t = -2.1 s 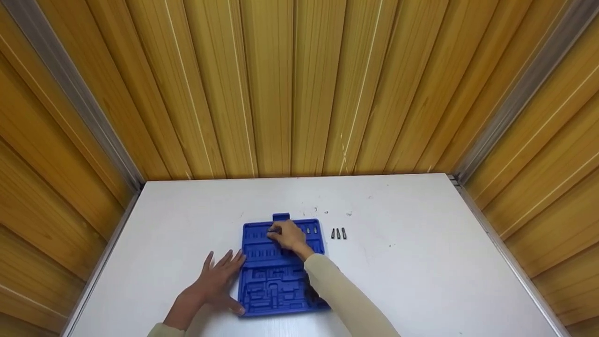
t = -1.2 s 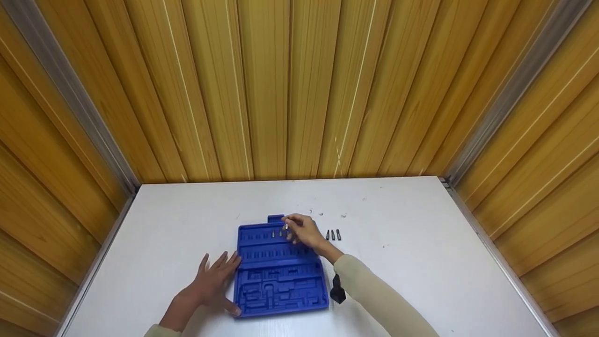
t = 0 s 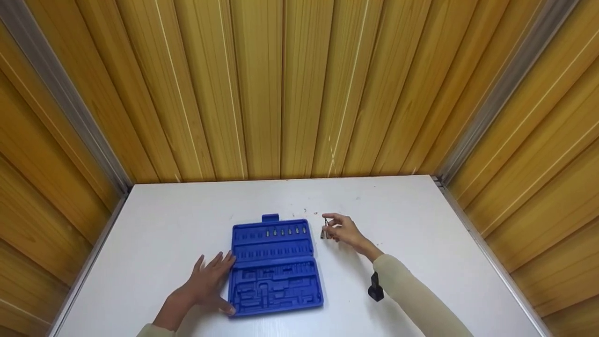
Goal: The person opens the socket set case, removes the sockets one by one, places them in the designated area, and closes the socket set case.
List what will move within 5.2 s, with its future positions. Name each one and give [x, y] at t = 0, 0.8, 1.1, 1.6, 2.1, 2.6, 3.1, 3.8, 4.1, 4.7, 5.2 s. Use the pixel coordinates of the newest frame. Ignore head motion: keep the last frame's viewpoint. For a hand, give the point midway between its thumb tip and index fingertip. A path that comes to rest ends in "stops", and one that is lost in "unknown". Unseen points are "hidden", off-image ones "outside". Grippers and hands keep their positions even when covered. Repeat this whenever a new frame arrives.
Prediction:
small metal bit socket: [326, 222] [340, 231] stops
right hand: [328, 225] [344, 234] [345, 237] [344, 237] [344, 236] [343, 236] [348, 234] [291, 230] [278, 232] [275, 234] [275, 235]

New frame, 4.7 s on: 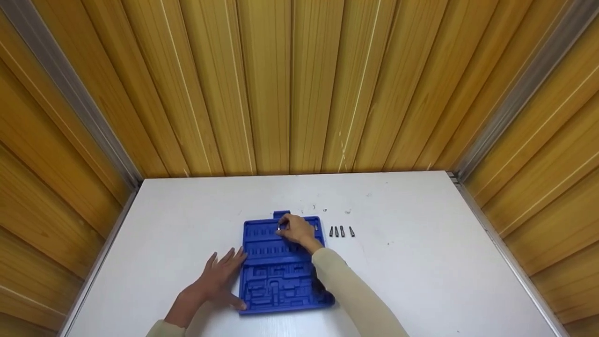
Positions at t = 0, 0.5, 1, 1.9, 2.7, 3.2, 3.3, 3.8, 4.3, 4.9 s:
small metal bit socket: [279, 228] [279, 228] [284, 222] [324, 218] [358, 222] [359, 231] stops
right hand: [283, 231] [283, 233] [288, 228] [328, 221] [361, 227] [362, 235] [362, 235] [363, 234] [363, 226] [363, 234]

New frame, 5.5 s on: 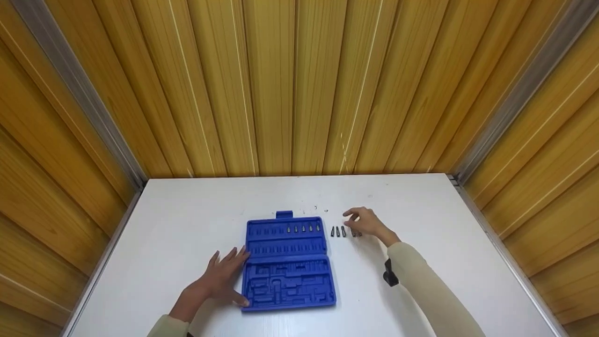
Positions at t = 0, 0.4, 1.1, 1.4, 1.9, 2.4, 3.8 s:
small metal bit socket: [288, 229] [288, 229] [290, 229] [289, 228] [289, 227] [292, 223] [347, 221]
right hand: [349, 223] [308, 229] [294, 228] [294, 230] [293, 231] [296, 228] [352, 225]

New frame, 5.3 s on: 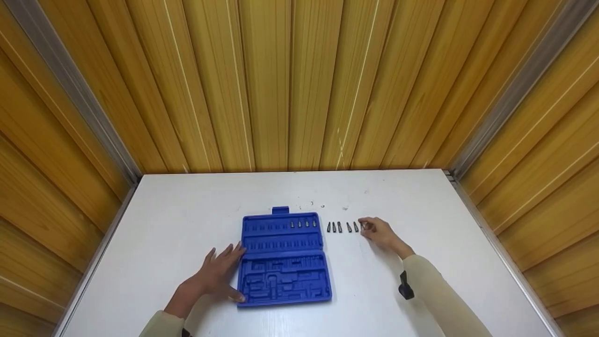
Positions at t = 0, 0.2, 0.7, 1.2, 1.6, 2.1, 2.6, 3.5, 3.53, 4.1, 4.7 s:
small metal bit socket: [292, 225] [292, 225] [292, 225] [292, 225] [292, 225] [293, 222] [293, 222] [295, 219] [295, 219] [322, 212] [353, 210]
right hand: [366, 230] [366, 230] [366, 231] [328, 231] [304, 226] [298, 223] [296, 225] [299, 222] [300, 222] [327, 214] [357, 214]

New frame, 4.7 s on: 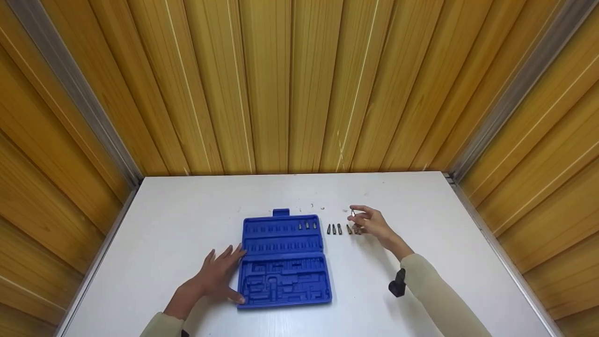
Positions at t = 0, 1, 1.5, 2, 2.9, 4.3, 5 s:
small metal bit socket: [353, 213] [370, 228] [365, 229] stops
right hand: [357, 216] [375, 231] [370, 231] [367, 226] [307, 224] [305, 228] [311, 230]

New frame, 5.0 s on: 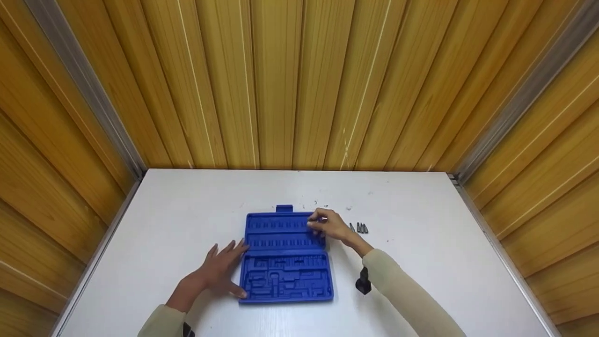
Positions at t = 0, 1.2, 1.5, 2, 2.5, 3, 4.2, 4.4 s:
small metal bit socket: [310, 221] [338, 212] [348, 213] [366, 217] [374, 224] [370, 227] stops
right hand: [315, 227] [340, 216] [350, 217] [370, 220] [378, 227] [374, 229] [335, 220] [325, 220]

